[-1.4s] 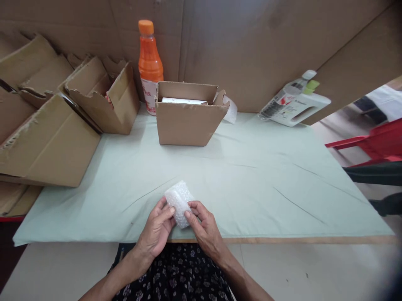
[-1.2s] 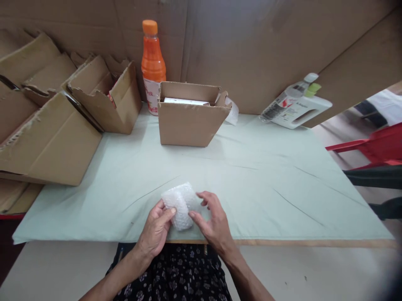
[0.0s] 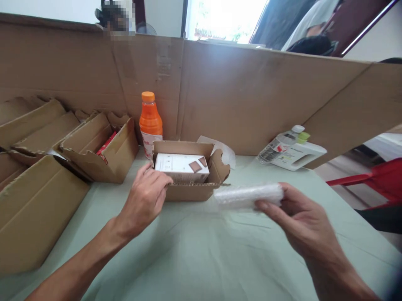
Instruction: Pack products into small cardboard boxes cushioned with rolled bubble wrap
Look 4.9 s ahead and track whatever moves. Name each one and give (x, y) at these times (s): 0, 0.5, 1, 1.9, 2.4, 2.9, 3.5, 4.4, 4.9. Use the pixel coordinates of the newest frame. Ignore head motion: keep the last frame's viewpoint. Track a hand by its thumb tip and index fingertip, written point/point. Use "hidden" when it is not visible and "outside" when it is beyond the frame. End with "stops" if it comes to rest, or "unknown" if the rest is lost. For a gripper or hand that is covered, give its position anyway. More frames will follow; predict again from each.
open cardboard box holding a white carton: (187, 174) (176, 197) (176, 195) (176, 194) (174, 194) (180, 193) (182, 195) (55, 212) (43, 213)
rolled bubble wrap: (248, 197) (216, 181) (213, 179) (210, 186) (208, 185) (212, 192) (73, 165) stops
left hand: (162, 183)/(172, 185) (144, 223)/(159, 218) (146, 223)/(159, 219) (145, 221)/(157, 218) (145, 221)/(158, 219) (146, 220)/(159, 218) (141, 210)/(129, 186) (62, 282)/(23, 273) (81, 281)/(61, 263)
right hand: (256, 200)/(257, 193) (224, 179)/(216, 166) (213, 174)/(210, 168) (210, 184)/(206, 182) (208, 176)/(207, 177) (213, 182)/(212, 181) (229, 213)/(227, 198) (113, 200)/(114, 185) (95, 268)/(92, 237)

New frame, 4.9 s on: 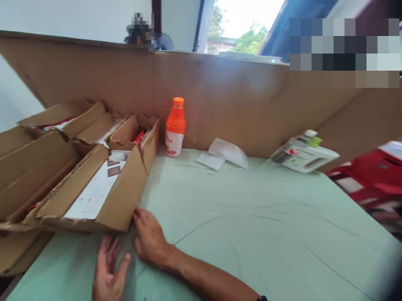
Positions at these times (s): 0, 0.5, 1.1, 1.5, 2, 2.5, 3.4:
open cardboard box holding a white carton: (97, 192) (112, 192) stops
rolled bubble wrap: (119, 156) (119, 156) (119, 156) (119, 156) (119, 156) (121, 139) (182, 148)
loose bubble wrap sheet: (229, 152) (229, 152) (216, 142) (208, 156) (182, 149) stops
left hand: (127, 248)/(108, 234) (174, 241)/(174, 230) (178, 238)/(184, 229) (179, 235)/(186, 227) (167, 212)/(173, 206) stops
right hand: (134, 241)/(130, 216) (227, 176)/(222, 167) (227, 156)/(223, 147) (208, 163)/(209, 156) (157, 148)/(155, 150) (132, 134)/(134, 138) (144, 136)/(144, 139)

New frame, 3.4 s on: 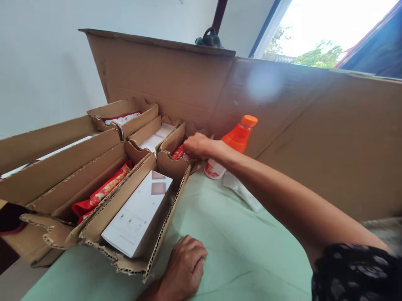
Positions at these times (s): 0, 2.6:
left hand: (200, 258)/(207, 259) (145, 175)/(146, 167)
right hand: (191, 152)/(189, 155) (244, 231)/(240, 229)

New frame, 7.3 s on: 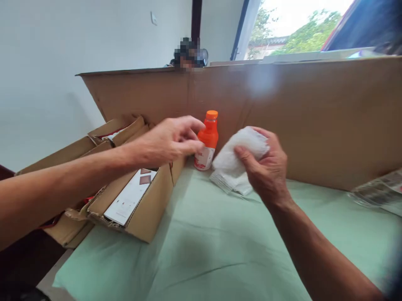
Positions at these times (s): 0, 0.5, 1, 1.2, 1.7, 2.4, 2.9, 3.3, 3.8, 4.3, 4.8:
open cardboard box holding a white carton: (133, 201) (139, 197) (177, 261) (179, 254) (192, 239) (206, 227) (224, 201) (223, 200) (228, 212) stops
long bubble wrap strip: (241, 151) (244, 158) (242, 158) (242, 158) (242, 158) (242, 158) (242, 158) (274, 157) (310, 278) outside outside
short bubble wrap piece: hidden hidden hidden hidden hidden hidden hidden hidden hidden (295, 248) (296, 268)
left hand: (199, 146)/(204, 137) (144, 221)/(145, 214) (111, 290)/(108, 241) (149, 277)/(145, 245) (172, 261)/(161, 243) (181, 244)/(171, 228) (199, 221)/(190, 211) (196, 222)/(189, 210) (192, 238)/(181, 213) outside outside
right hand: (235, 147)/(246, 126) (234, 168)/(233, 162) outside/(237, 257) outside/(229, 269) (239, 275)/(243, 265) (253, 265)/(242, 235) (268, 176)/(264, 177) (297, 156)/(291, 155) outside (311, 288)/(299, 272) outside/(310, 273)

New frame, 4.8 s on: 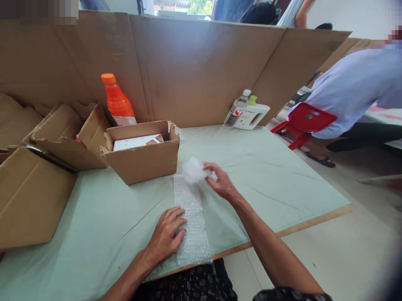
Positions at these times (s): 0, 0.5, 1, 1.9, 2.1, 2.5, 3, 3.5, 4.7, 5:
long bubble wrap strip: (192, 224) (189, 226) (185, 223) (184, 247) (184, 247) (184, 247) (184, 265) (184, 253) (186, 212) (186, 208)
short bubble wrap piece: (195, 171) (191, 210) (197, 214) (196, 202) (188, 194) (191, 207) (185, 201) (185, 198) hidden hidden
left hand: (181, 229)/(188, 223) (174, 225)/(179, 221) (194, 236)/(198, 229) (188, 220)/(189, 210) (178, 219)/(172, 200) (180, 237)/(177, 211) (177, 235)/(179, 223) (176, 226)/(181, 219) (170, 229)/(173, 212) (173, 223)/(176, 212)
right hand: (207, 177)/(201, 169) (198, 210)/(190, 199) (200, 203)/(194, 197) (204, 164)/(202, 165) (188, 170)/(188, 163) (191, 185)/(189, 175) (187, 181)/(186, 172) (197, 187)/(196, 174) (198, 220)/(197, 205) (199, 217)/(198, 204)

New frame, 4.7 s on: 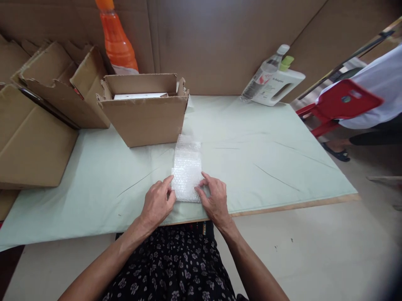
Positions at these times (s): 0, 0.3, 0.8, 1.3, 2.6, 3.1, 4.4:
long bubble wrap strip: (188, 174) (189, 171) (187, 168) (185, 181) (188, 175) (175, 199) (164, 177)
left hand: (171, 190)/(174, 176) (173, 186)/(178, 177) (173, 202)/(186, 187) (174, 199)/(180, 190) (174, 187)/(167, 174) (176, 196)/(176, 187) (173, 188)/(178, 176)
right hand: (198, 186)/(200, 172) (200, 184)/(201, 172) (196, 197)/(188, 190) (201, 208)/(198, 198) (192, 187)/(189, 178) (191, 195)/(189, 185) (178, 178)/(181, 175)

